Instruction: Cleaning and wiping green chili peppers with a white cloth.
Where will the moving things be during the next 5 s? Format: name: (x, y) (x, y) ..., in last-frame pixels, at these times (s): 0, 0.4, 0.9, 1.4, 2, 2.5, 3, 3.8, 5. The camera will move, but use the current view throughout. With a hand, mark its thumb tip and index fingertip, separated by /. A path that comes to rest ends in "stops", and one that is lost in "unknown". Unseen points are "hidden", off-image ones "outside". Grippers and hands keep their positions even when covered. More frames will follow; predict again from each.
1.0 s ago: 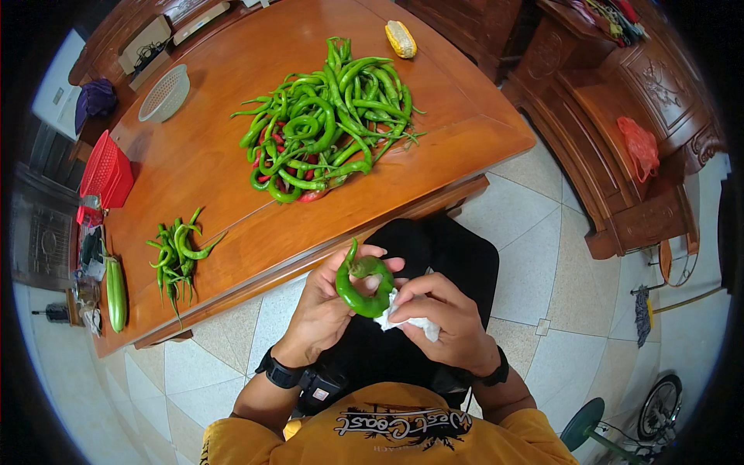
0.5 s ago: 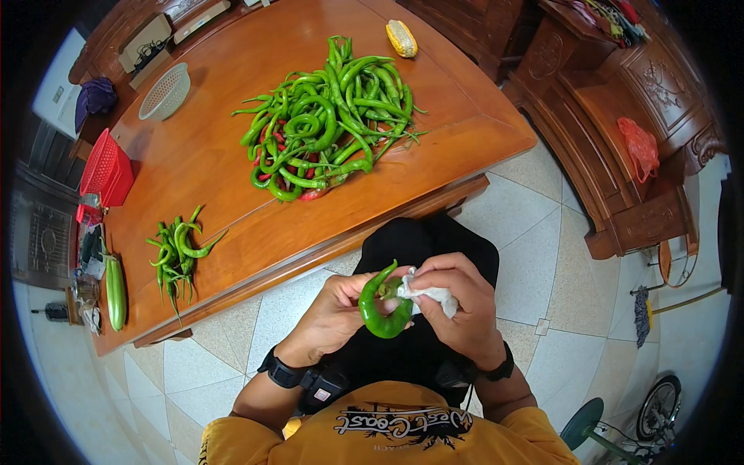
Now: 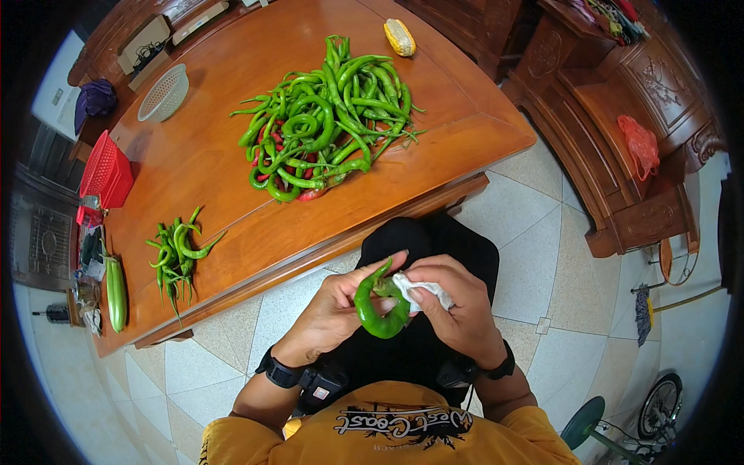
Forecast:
curled green chili pepper: (380, 305) (370, 295) (409, 295) (409, 298) (400, 279) (402, 294) (397, 298) (391, 268) (393, 283)
white cloth: (422, 292) (417, 299) (440, 291) (439, 306) (452, 278) (429, 284) (427, 285) (419, 306) (438, 296)
left hand: (397, 303)/(406, 262) (386, 294)/(391, 257) (390, 300)/(399, 268) (387, 299)/(398, 268) (391, 288)/(393, 275) (405, 304)/(403, 284) (399, 310)/(401, 286) (393, 291)/(384, 260) (375, 277)/(385, 260)
right hand: (415, 294)/(412, 275) (412, 301)/(410, 285) (419, 292)/(424, 274) (424, 304)/(418, 291) (445, 270)/(451, 258) (421, 285)/(421, 272) (420, 289)/(419, 276) (403, 299)/(403, 290) (423, 296)/(426, 283)

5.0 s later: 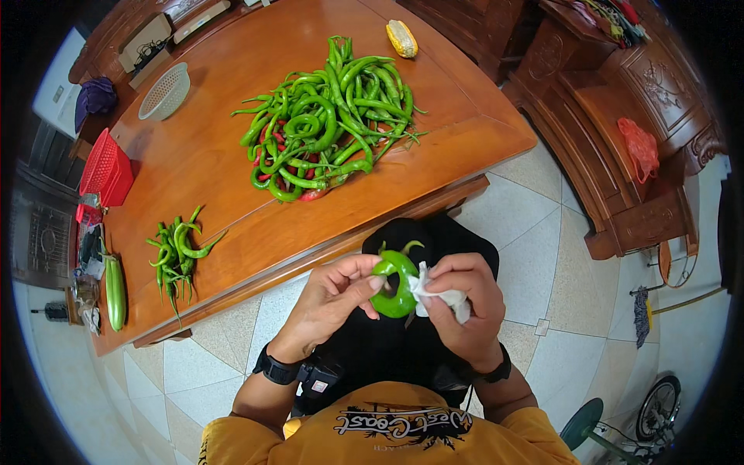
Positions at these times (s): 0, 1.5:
left hand: (377, 277)/(387, 261) (383, 291)/(387, 262)

